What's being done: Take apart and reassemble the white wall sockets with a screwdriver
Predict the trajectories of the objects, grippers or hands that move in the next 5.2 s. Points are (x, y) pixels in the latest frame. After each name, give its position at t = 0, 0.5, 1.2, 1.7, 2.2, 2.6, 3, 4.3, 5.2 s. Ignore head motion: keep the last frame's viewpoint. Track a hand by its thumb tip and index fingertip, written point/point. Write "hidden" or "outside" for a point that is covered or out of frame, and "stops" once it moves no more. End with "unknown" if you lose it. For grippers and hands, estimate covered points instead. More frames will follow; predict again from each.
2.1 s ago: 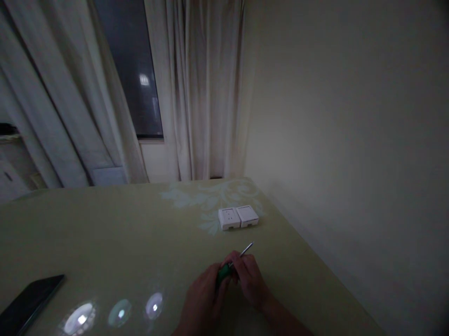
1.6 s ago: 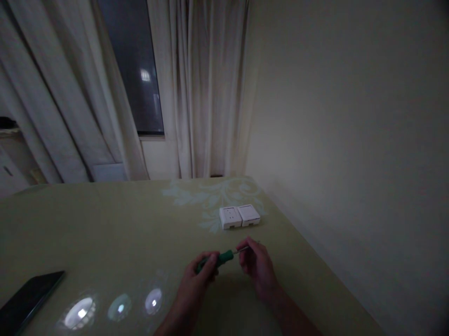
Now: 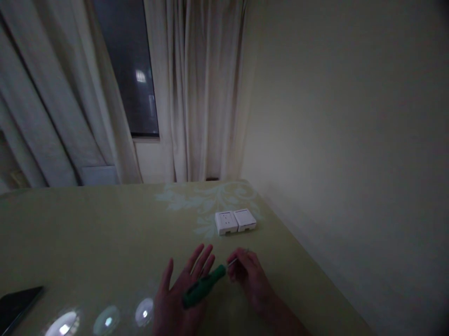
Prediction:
green-handled screwdriver: (215, 274) (214, 280) (210, 280) (220, 267) (237, 254) (254, 239) (260, 243) (241, 257) (240, 259)
white wall switch unit: (245, 219) (245, 219) (245, 219) (245, 219) (245, 219) (247, 219) (243, 219) (149, 236) (149, 236)
white wall socket unit: (226, 222) (226, 222) (226, 222) (226, 222) (226, 222) (234, 216) (220, 219) (116, 251) (123, 251)
white square cover frame: (245, 217) (245, 217) (245, 217) (245, 217) (245, 217) (248, 217) (244, 217) (180, 245) (181, 241)
white square cover frame: (226, 220) (226, 220) (226, 220) (226, 220) (226, 220) (234, 215) (220, 217) (115, 249) (120, 247)
left hand: (172, 258)/(202, 246) (172, 257)/(202, 246) (181, 263)/(200, 247) (178, 261)/(194, 243) unknown
right hand: (237, 247)/(227, 262) (233, 248)/(226, 263) (230, 250)/(223, 266) (240, 243)/(232, 256) (243, 241)/(240, 246) (258, 228)/(256, 225) (263, 230)/(262, 232) (238, 241)/(235, 242) (236, 244)/(233, 245)

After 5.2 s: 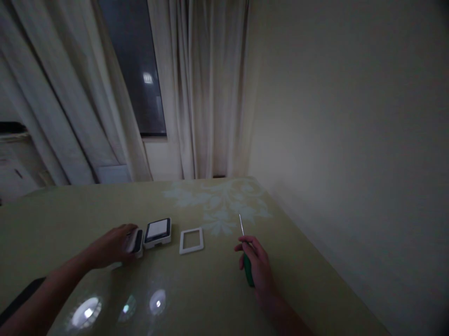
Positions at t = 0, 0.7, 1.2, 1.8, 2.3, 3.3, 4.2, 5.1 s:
green-handled screwdriver: (246, 256) (246, 257) (240, 258) (239, 254) (230, 255) (237, 271) (255, 256) (224, 260)
white wall switch unit: (159, 231) (159, 231) (166, 232) (178, 233) (200, 274) (190, 272) (204, 296) (209, 295)
white wall socket unit: (134, 245) (124, 249) stops
white square cover frame: (130, 241) (195, 233) (183, 232) stops
white rectangular switch rocker: hidden hidden hidden hidden (204, 272) (193, 268) (206, 290) (208, 295)
white rectangular switch rocker: hidden hidden hidden hidden (196, 276) (186, 278) (199, 298) hidden
left hand: (136, 250)/(138, 229) (203, 242)/(201, 226) unknown
right hand: (242, 240)/(239, 241) (241, 242)/(239, 243) (235, 246)/(233, 245) (240, 245)/(231, 241) (229, 261)/(230, 252) (246, 274)/(252, 266) (254, 233)/(260, 243) (210, 258)/(217, 266)

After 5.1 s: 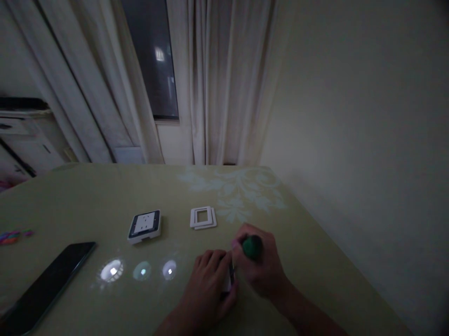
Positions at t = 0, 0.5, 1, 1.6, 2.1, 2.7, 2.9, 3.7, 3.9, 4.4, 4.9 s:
green-handled screwdriver: (248, 250) (268, 254) (264, 254) (256, 271) (260, 251) (258, 249) (262, 248) (272, 248) (282, 253) (272, 265) (274, 264)
white wall switch unit: (224, 277) (225, 276) (224, 276) (223, 275) (223, 276) (214, 278) (216, 277) (236, 295) (236, 300) (227, 293) (226, 290)
white rectangular switch rocker: (227, 279) (227, 278) (225, 278) (224, 275) (224, 275) (185, 241) stops
white rectangular switch rocker: hidden hidden hidden hidden hidden (208, 275) (208, 270) (242, 292) (241, 296) (229, 292) (227, 288)
left hand: (231, 283)/(235, 263) (228, 279)/(234, 257) (226, 278)/(232, 258) (225, 276)/(231, 258) (230, 278)/(230, 259) (195, 237)/(189, 226) (208, 274)/(215, 242) (229, 295)/(225, 264) (231, 331)/(243, 269) (232, 313)/(236, 266) (231, 307)/(235, 265)
right hand: (233, 246)/(240, 255) (267, 231)/(270, 240) (266, 234)/(270, 246) (256, 248)/(260, 262) (263, 229)/(266, 243) (265, 224)/(271, 229) (269, 223)/(275, 228) (280, 222)/(286, 226) (293, 225)/(297, 231) (287, 238)/(288, 245) (291, 242)/(292, 248)

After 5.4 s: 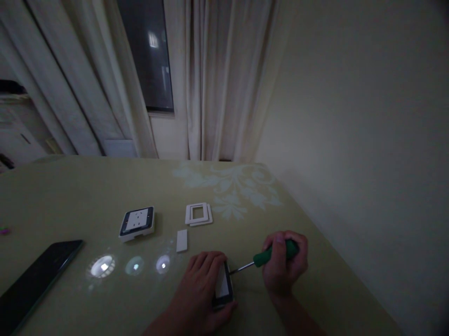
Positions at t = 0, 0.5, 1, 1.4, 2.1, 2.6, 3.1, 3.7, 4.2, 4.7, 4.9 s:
green-handled screwdriver: (262, 259) (253, 262) (256, 248) (249, 243) (247, 247) (250, 261) (250, 251) (245, 241) (249, 254) (251, 254) (253, 253)
white wall switch unit: (220, 285) (221, 285) (220, 284) (208, 268) (206, 267) (206, 268) (208, 268) (207, 270) (208, 272) (207, 272) (202, 256)
white rectangular switch rocker: (222, 282) (224, 283) (221, 284) (209, 268) (208, 266) (209, 265) (212, 266) (211, 267) (210, 268) (205, 257) (186, 268)
left hand: (227, 299)/(229, 262) (233, 298)/(231, 265) (229, 281)/(229, 264) (215, 265)/(216, 255) (213, 265)/(217, 255) (215, 266)/(217, 254) (216, 268)/(219, 258) (216, 268)/(220, 257) (215, 269)/(220, 256) (208, 263)/(215, 253) (181, 247)/(197, 257)
right hand: (279, 233)/(279, 238) (259, 239)/(264, 245) (266, 224)/(267, 229) (260, 222)/(259, 230) (247, 257)/(245, 256) (249, 258)/(258, 274) (253, 259)/(255, 252) (243, 248)/(246, 251) (248, 258)/(249, 262) (253, 255)/(251, 251) (255, 253)/(253, 250)

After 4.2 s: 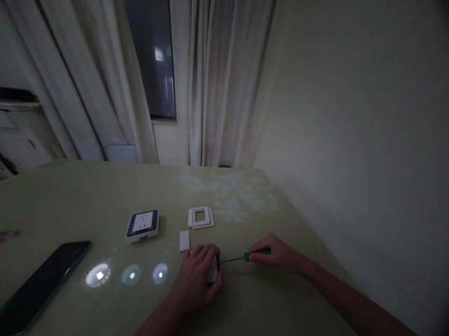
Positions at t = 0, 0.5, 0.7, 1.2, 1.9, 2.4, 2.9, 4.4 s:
white wall switch unit: (212, 269) (212, 267) (210, 247) (210, 247) (210, 247) (210, 247) (210, 247) (216, 259)
white rectangular switch rocker: (213, 270) (207, 258) (191, 266) (187, 265) (193, 271) (193, 271) (179, 240) (170, 241)
left hand: (217, 270)/(221, 258) (211, 263)/(218, 254) (187, 246)/(201, 257) (183, 237)/(195, 252) (160, 259)/(191, 264) (161, 260)/(193, 266) (190, 234)/(184, 242) (218, 291)/(220, 248)
right hand: (248, 259)/(249, 264) (253, 257)/(251, 255) (255, 255)/(253, 254) (254, 258)/(252, 258) (254, 258)/(253, 257) (253, 258)/(254, 256) (252, 256)/(252, 257) (256, 243)/(263, 238)

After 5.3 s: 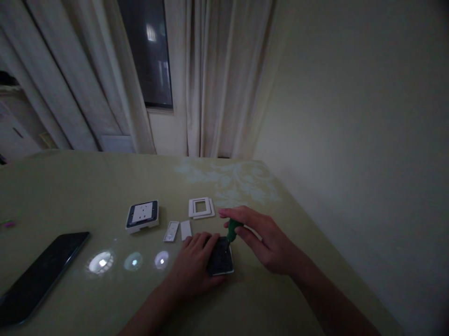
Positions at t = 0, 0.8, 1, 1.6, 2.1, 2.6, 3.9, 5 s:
right hand: (238, 229)/(220, 212) (230, 225)/(227, 204) (232, 229)/(225, 207) (230, 225)/(229, 206) (239, 228)/(232, 201) (228, 226)/(239, 223) (228, 224)/(234, 220) (240, 238)/(237, 230)

